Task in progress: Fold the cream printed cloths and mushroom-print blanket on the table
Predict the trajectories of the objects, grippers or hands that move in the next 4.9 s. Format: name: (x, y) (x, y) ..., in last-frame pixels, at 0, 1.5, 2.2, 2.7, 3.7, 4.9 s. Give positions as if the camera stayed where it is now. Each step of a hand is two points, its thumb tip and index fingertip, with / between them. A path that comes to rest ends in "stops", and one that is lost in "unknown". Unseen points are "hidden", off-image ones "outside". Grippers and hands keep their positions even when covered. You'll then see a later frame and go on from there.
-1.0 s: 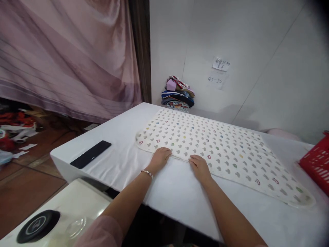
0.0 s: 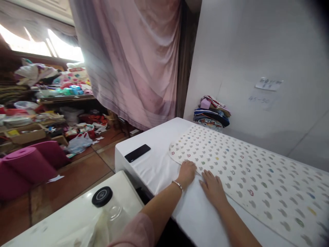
cream mushroom-print blanket: (239, 167) (243, 169) (239, 165) (238, 163) (232, 164) (225, 159)
left hand: (194, 170)/(196, 171) (175, 159)/(177, 159) (178, 162)/(181, 154) (178, 161)/(182, 160) (175, 157)/(178, 156) (170, 150)/(169, 151)
right hand: (201, 181)/(201, 173) (205, 179)/(202, 175) (196, 162)/(196, 166) (197, 160)/(196, 163) (191, 168)/(189, 168) (173, 155)/(174, 158)

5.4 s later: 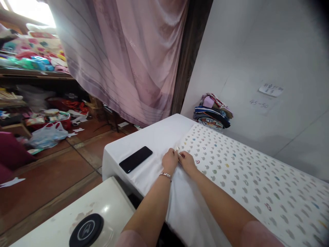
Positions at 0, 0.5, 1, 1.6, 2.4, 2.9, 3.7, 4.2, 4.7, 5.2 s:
cream mushroom-print blanket: (243, 170) (243, 170) (247, 171) (250, 171) (250, 172) (250, 167) (250, 168) (265, 182) (277, 188) (275, 186)
left hand: (176, 152)/(175, 155) (176, 151)/(176, 154) (176, 151)/(175, 153) (175, 151)/(173, 149) (174, 151)/(172, 149) (172, 150)/(170, 148) (172, 149)/(168, 148) (175, 150)/(172, 149) (223, 188)/(225, 185) (247, 204)/(247, 207)
right hand: (179, 156)/(178, 158) (180, 156)/(177, 157) (182, 160)/(178, 161) (206, 164)/(205, 159) (218, 167)/(216, 160) (223, 165)/(220, 159) (244, 184)/(240, 176) outside (267, 221)/(255, 212) (271, 215)/(262, 214)

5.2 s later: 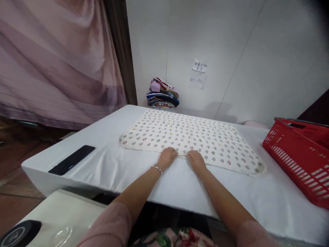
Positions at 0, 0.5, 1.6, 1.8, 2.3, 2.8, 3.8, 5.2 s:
cream mushroom-print blanket: (191, 137) (189, 136) (186, 133) stops
left hand: (177, 155)/(178, 157) (175, 154)/(176, 159) (175, 155)/(177, 158) (175, 155)/(177, 158) (176, 154)/(177, 156) (183, 156)/(183, 158) (184, 155)/(185, 158) (190, 160)/(194, 162)
right hand: (189, 155)/(187, 156) (187, 158)/(185, 159) (187, 134)/(186, 132) (187, 135)/(186, 133) (214, 142)/(214, 140) (221, 167)/(216, 165) (216, 163)/(212, 163) (225, 167)/(219, 165)

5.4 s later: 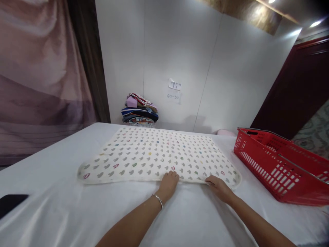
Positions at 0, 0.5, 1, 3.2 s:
left hand: (172, 180)/(177, 181) (172, 179)/(176, 178) (176, 183)/(178, 182) (178, 188)/(180, 189)
right hand: (210, 183)/(205, 183) (210, 186)/(205, 185) (202, 188)/(197, 185) (197, 190)/(195, 196)

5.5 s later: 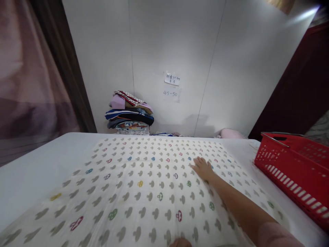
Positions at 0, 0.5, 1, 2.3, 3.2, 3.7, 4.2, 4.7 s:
right hand: (192, 165)/(193, 159) (200, 161)/(201, 157) (270, 185)/(266, 183) unknown

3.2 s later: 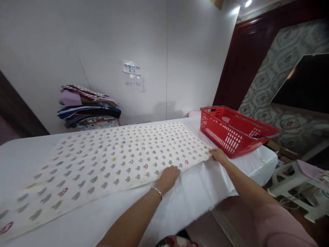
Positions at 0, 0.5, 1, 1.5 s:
left hand: (173, 173)/(177, 174) (176, 174)/(177, 175) (173, 170)/(173, 171) (165, 171)/(164, 162)
right hand: (209, 152)/(208, 153) (202, 157)/(200, 154) (183, 163)/(181, 157) (181, 149)/(181, 145)

